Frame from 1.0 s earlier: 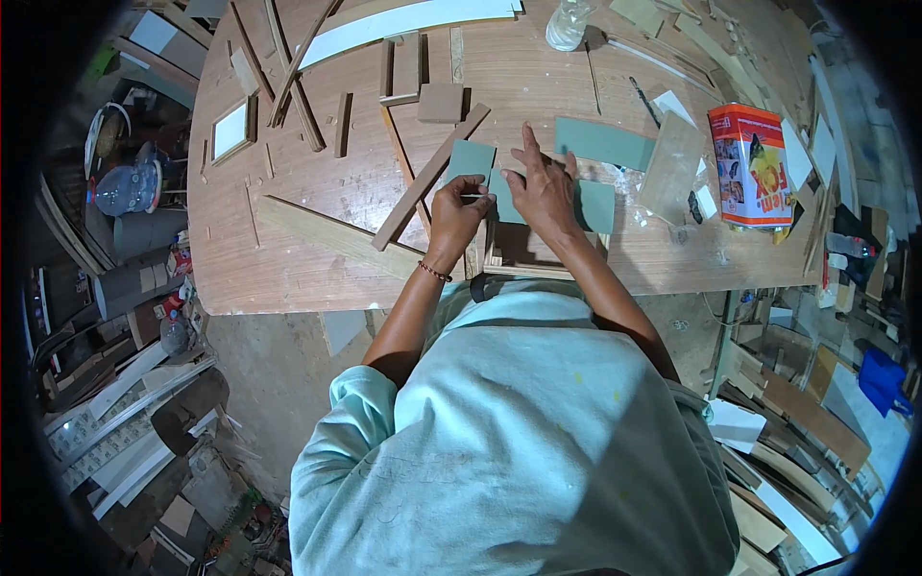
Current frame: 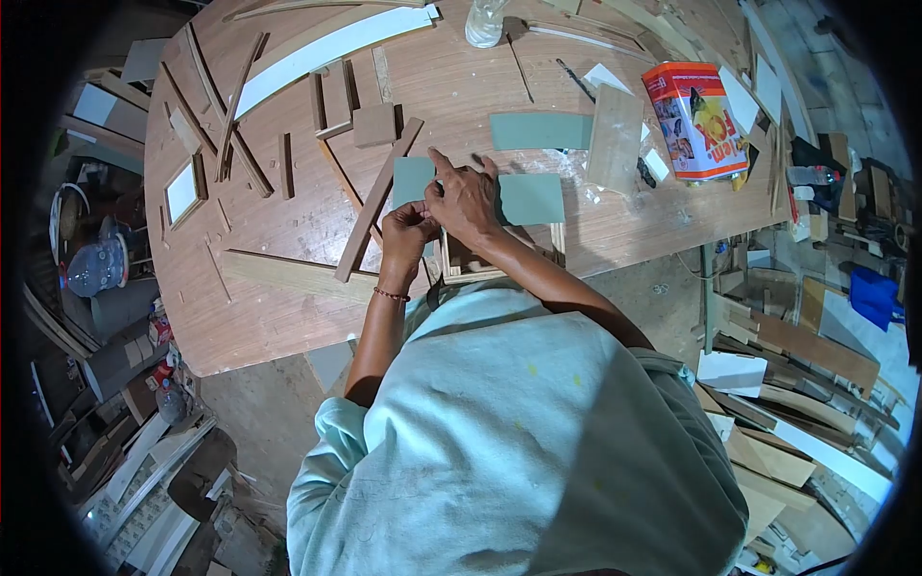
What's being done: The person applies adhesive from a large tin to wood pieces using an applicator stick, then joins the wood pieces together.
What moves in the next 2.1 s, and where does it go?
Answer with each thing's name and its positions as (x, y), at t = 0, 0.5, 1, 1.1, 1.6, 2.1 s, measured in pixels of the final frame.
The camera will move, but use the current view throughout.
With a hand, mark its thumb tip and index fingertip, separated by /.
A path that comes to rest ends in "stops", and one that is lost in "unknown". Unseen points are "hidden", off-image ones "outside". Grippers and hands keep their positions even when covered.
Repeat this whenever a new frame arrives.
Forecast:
left hand: (437, 215)/(438, 205) (439, 215)/(432, 188) (439, 214)/(433, 186) (439, 216)/(433, 187) (445, 222)/(432, 194) (464, 211)/(443, 173)
right hand: (435, 185)/(437, 150) (446, 180)/(466, 136) (472, 184)/(484, 140) (473, 182)/(484, 140) (469, 192)/(480, 146) (499, 200)/(530, 154)

